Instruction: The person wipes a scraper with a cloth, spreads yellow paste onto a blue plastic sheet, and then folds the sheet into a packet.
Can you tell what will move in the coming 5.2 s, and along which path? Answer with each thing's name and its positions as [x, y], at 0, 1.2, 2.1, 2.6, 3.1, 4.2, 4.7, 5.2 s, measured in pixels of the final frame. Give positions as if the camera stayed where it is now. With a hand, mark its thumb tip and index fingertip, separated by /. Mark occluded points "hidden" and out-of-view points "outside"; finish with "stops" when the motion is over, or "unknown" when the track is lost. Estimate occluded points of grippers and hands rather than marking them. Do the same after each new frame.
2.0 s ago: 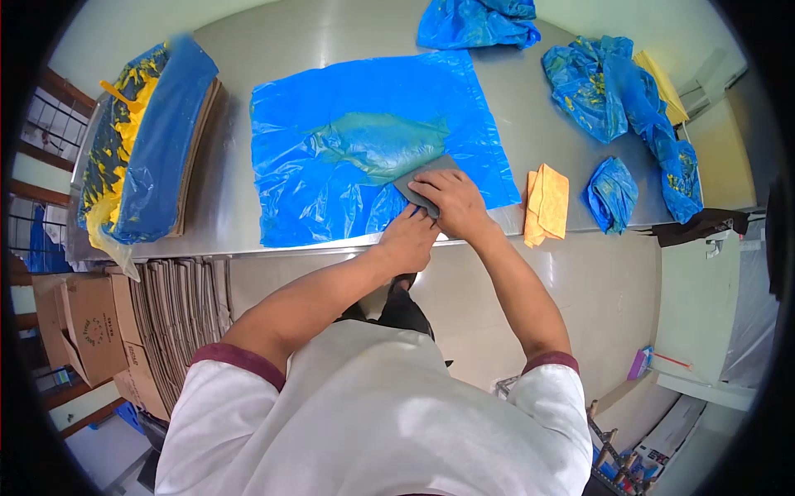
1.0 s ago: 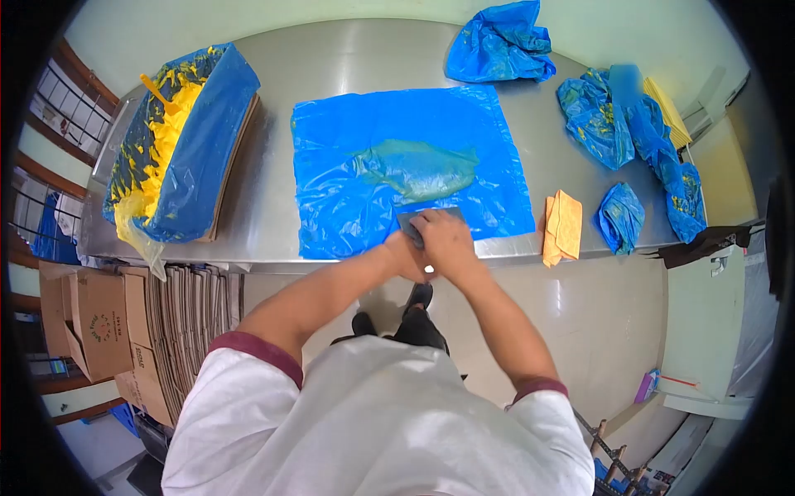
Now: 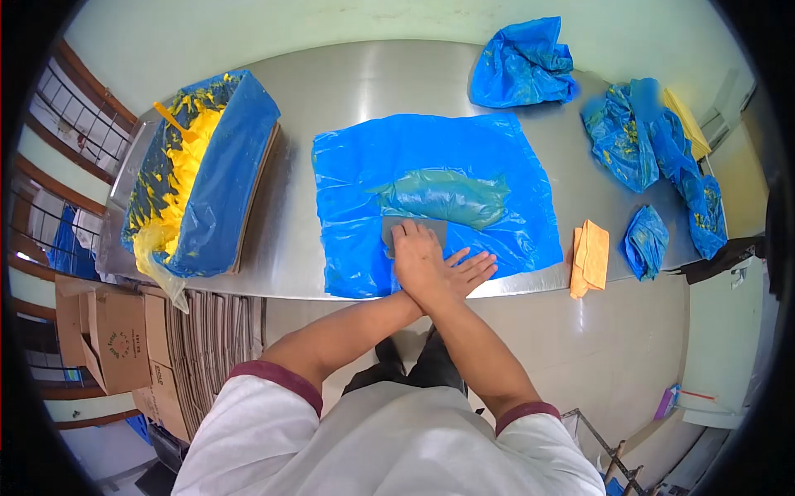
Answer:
blue plastic sheet with yellow paste inside: [435, 200] [440, 198] [432, 199] [429, 199] [427, 198] [412, 189] [402, 177] [392, 178]
grey plastic scraper: [414, 236] [493, 230] [469, 228] [447, 239] [425, 234] [573, 216] stops
left hand: [470, 292]/[493, 266] [496, 303]/[492, 281] [505, 293]/[520, 252] [507, 287]/[524, 254] [506, 282]/[522, 252] [350, 235]/[329, 237] [342, 210]/[322, 199] [356, 203]/[337, 177]
right hand: [404, 249]/[398, 233] [486, 252]/[480, 231] [467, 240]/[456, 226] [446, 251]/[435, 237] [421, 244]/[412, 234] [450, 232]/[449, 204] [415, 169]/[421, 173] [393, 137]/[402, 138]

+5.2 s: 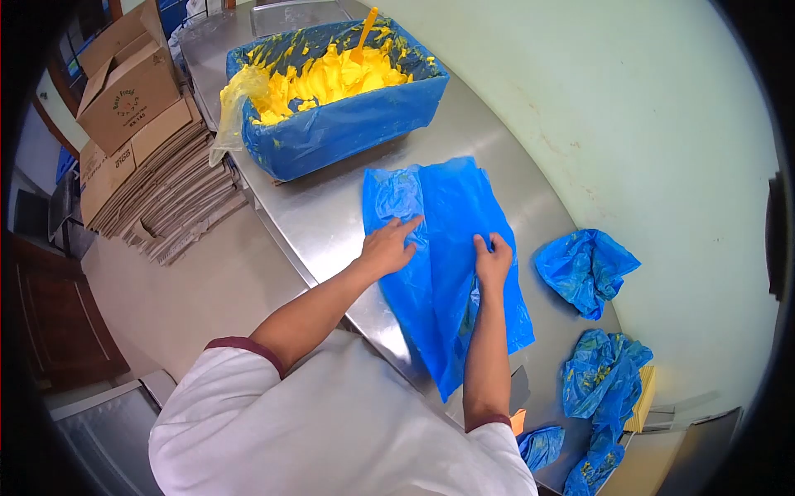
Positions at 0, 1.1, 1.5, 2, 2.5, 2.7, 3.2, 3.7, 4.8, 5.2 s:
blue plastic sheet with yellow paste inside: [447, 258] [449, 272] [456, 277] [452, 278] [470, 278] [473, 286] [474, 286] [480, 300] [472, 297] [464, 294]
left hand: [410, 246]/[417, 216] [411, 174]/[412, 170] [403, 172]/[401, 168] [375, 204]/[381, 207] [393, 236]/[384, 247] [402, 252]/[390, 264] [405, 263]/[394, 273] [445, 257]/[443, 238] [506, 275]/[491, 270] [502, 275]/[485, 269]
right hand: [477, 236]/[480, 241] [499, 270]/[493, 271] [500, 274]/[500, 275] [504, 284]/[504, 285] [506, 302]/[506, 303] [505, 304]/[505, 305] [503, 305]/[507, 306] [518, 328]/[527, 325] [509, 299]/[512, 298] [507, 299]/[513, 298]

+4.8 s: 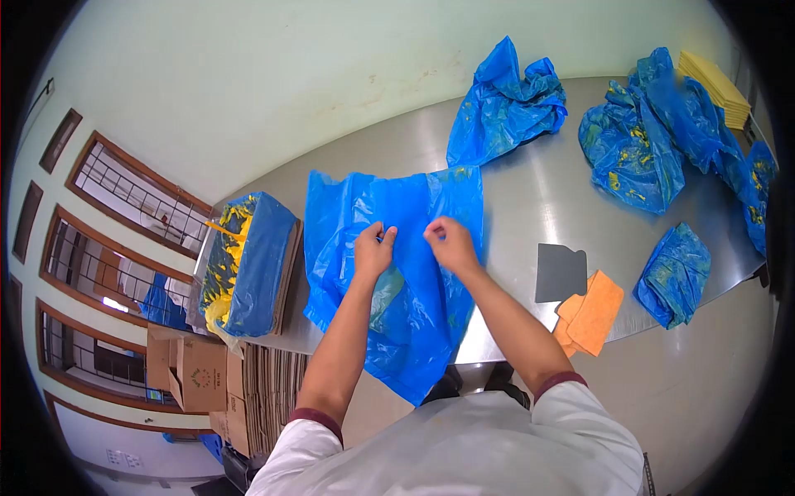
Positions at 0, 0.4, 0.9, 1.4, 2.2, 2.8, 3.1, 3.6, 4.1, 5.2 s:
blue plastic sheet with yellow paste inside: [393, 270] [393, 274] [390, 274] [395, 274] [401, 265] [410, 263] [411, 264] [412, 262] [414, 259] [408, 264]
left hand: [394, 229]/[383, 240] [388, 235]/[375, 247] [392, 236]/[379, 248] [343, 257]/[355, 256] [345, 263]/[351, 258] [368, 266]/[361, 255] [371, 263]/[361, 253] [374, 261]/[363, 253] [372, 260]/[362, 253] [470, 245]/[452, 224]
right hand: [424, 234]/[429, 230] [444, 228]/[447, 222] [428, 191]/[423, 184] [455, 197]/[453, 194] [563, 238]/[562, 236] [481, 282]/[487, 277] [460, 292]/[467, 293] [478, 299]/[482, 302] [491, 318]/[498, 318] [440, 353]/[435, 373]

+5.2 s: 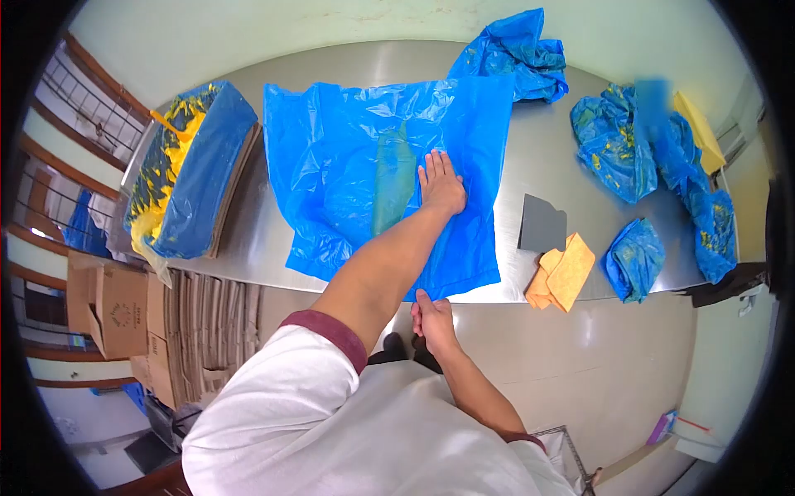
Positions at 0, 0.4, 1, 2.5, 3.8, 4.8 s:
blue plastic sheet with yellow paste inside: [391, 184] [394, 188] [388, 193] [388, 186] [370, 197] [357, 202]
grey plastic scraper: [542, 224] [542, 224] [542, 224] [554, 204] [361, 241] [343, 231]
left hand: [457, 179]/[440, 154] [381, 192]/[376, 170] [347, 224]/[339, 195] [342, 202]/[328, 172] [378, 291]/[384, 312] [370, 298]/[380, 318]
right hand: [418, 288]/[411, 311] [406, 279]/[409, 270] [352, 310]/[352, 279] [566, 220]/[569, 210] [357, 262]/[352, 241] [330, 250]/[329, 236]

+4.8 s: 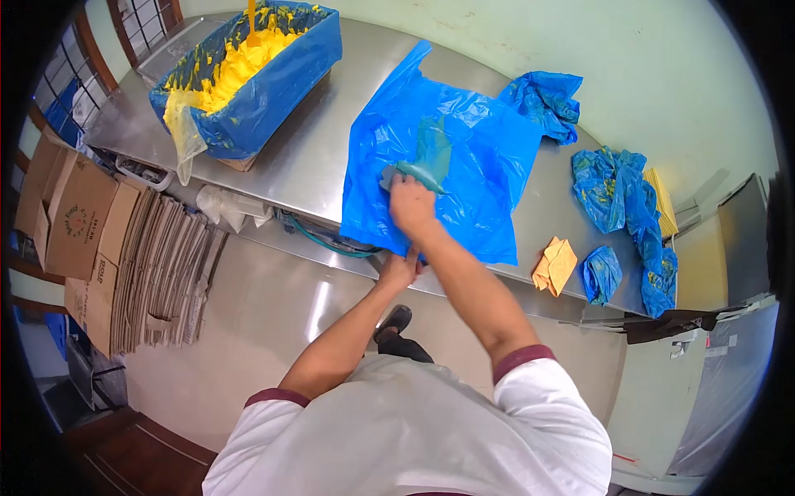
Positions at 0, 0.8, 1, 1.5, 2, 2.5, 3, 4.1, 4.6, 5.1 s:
grey plastic scraper: [405, 184] [400, 178] [396, 170] [437, 200] [417, 195] [401, 162] [448, 178] [448, 179] [418, 167] [397, 166]
left hand: [421, 248]/[419, 271] [424, 261]/[421, 230] [426, 266]/[422, 224] [420, 272]/[430, 236] [428, 268]/[442, 231] [434, 271]/[442, 234] [425, 268]/[448, 227] [443, 222]/[432, 188] [436, 225]/[422, 189] [441, 224]/[428, 193]
right hand: [398, 194]/[397, 182] [387, 187]/[394, 180] [384, 179]/[391, 168] [426, 217]/[423, 193] [405, 204]/[408, 194] [388, 166]/[391, 157] [444, 189]/[437, 173] [464, 196]/[449, 178] [407, 178]/[412, 165] [375, 166]/[388, 157]

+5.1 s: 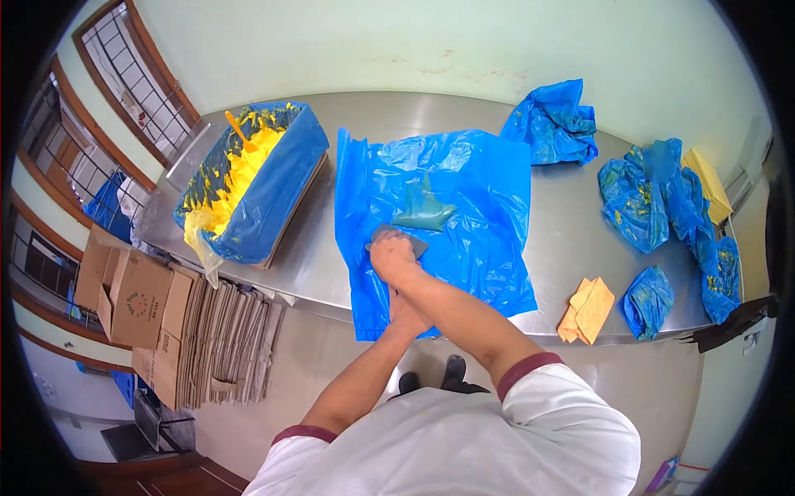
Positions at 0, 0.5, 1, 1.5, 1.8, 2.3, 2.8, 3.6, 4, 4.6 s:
grey plastic scraper: [399, 243] [415, 249] [430, 231] [413, 234] [445, 233] [448, 261] [453, 296] [572, 264] stops
left hand: [443, 298]/[428, 267] [439, 303]/[424, 273] [443, 305]/[432, 275] [443, 311]/[432, 282] [442, 312]/[434, 281] [383, 270]/[384, 254] [417, 252]/[412, 223] [391, 327]/[410, 324] [371, 296]/[367, 299] [338, 312]/[324, 303]
right hand: [375, 249]/[388, 237] [404, 261]/[407, 253] [426, 247]/[425, 236] [410, 248]/[410, 242] [442, 247]/[440, 238] [456, 266]/[456, 256] [468, 307]/[462, 303] [561, 221]/[564, 218] [501, 198]/[506, 197] [578, 244]/[592, 231]

